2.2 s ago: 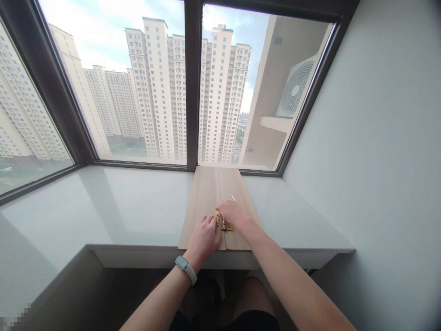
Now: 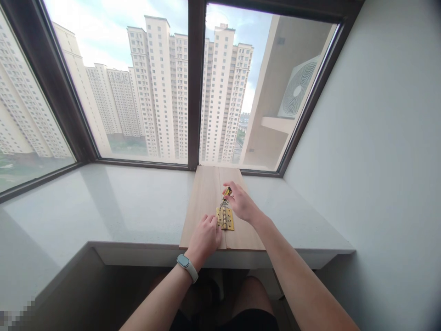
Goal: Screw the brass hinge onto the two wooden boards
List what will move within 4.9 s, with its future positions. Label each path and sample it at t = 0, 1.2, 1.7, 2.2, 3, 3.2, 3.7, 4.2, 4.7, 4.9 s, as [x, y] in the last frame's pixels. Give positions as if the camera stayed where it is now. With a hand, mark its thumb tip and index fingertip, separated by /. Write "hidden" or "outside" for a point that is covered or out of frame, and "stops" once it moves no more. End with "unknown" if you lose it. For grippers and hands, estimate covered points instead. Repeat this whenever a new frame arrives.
left hand: [220, 226]/[221, 227] [224, 201]/[225, 196] [226, 199]/[227, 196] [226, 196]/[225, 192] [227, 194]/[227, 195] [228, 195]/[230, 192] [230, 196]/[227, 195] [226, 197]/[228, 194] stops
right hand: [228, 196]/[224, 188] [221, 191]/[226, 191] [226, 192]/[221, 189] [222, 189]/[223, 188] [222, 189]/[226, 189] [228, 192]/[224, 192] [224, 189]/[228, 191] [225, 190]/[223, 192] [221, 186]/[227, 189] [223, 189]/[222, 186]

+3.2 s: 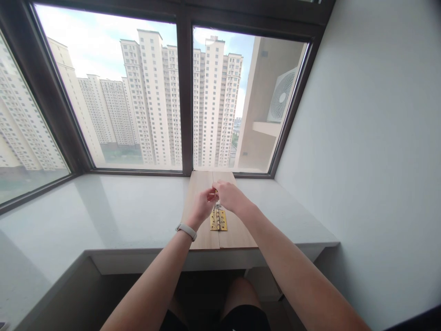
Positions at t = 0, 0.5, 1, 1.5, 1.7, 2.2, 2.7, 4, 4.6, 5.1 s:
right hand: [218, 194]/[214, 194] [214, 191]/[218, 193] [215, 192]/[214, 194] [212, 189]/[217, 191] [214, 192]/[212, 189] [215, 189]/[218, 192] [211, 189]/[216, 190] [212, 188]/[218, 190] [215, 191]/[215, 192] [211, 190]/[216, 192]

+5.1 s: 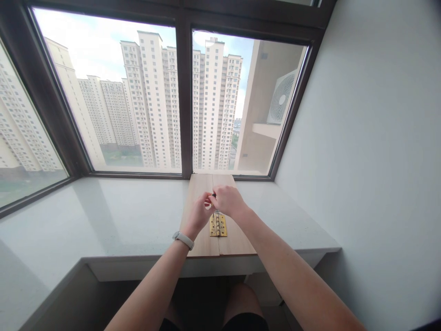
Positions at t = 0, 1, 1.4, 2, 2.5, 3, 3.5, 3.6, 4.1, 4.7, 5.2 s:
left hand: [216, 204]/[216, 200] [216, 198]/[217, 190] [218, 199]/[218, 194] stops
right hand: [211, 196]/[215, 197] [217, 228]/[226, 213] stops

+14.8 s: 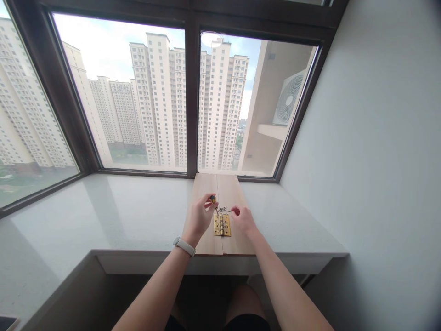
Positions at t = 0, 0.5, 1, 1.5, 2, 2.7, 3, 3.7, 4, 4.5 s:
yellow and black screwdriver: [215, 203] [215, 204] [215, 203] [216, 203] [224, 201] [227, 202] stops
left hand: [217, 203]/[217, 197] [218, 203]/[218, 197] [218, 203]/[218, 197] [219, 202]/[219, 196] [227, 200]/[227, 194] [230, 201]/[231, 194] [231, 201]/[233, 193] [232, 202]/[228, 187] [223, 233]/[219, 211] [223, 237]/[223, 216]
right hand: [233, 213]/[230, 213] [231, 215]/[227, 217] [230, 216]/[226, 220] [226, 214]/[225, 218] [228, 216]/[225, 216] [227, 217]/[226, 218] [228, 217]/[226, 218] [232, 196]/[225, 194] [229, 195]/[228, 194] [231, 197]/[230, 200]

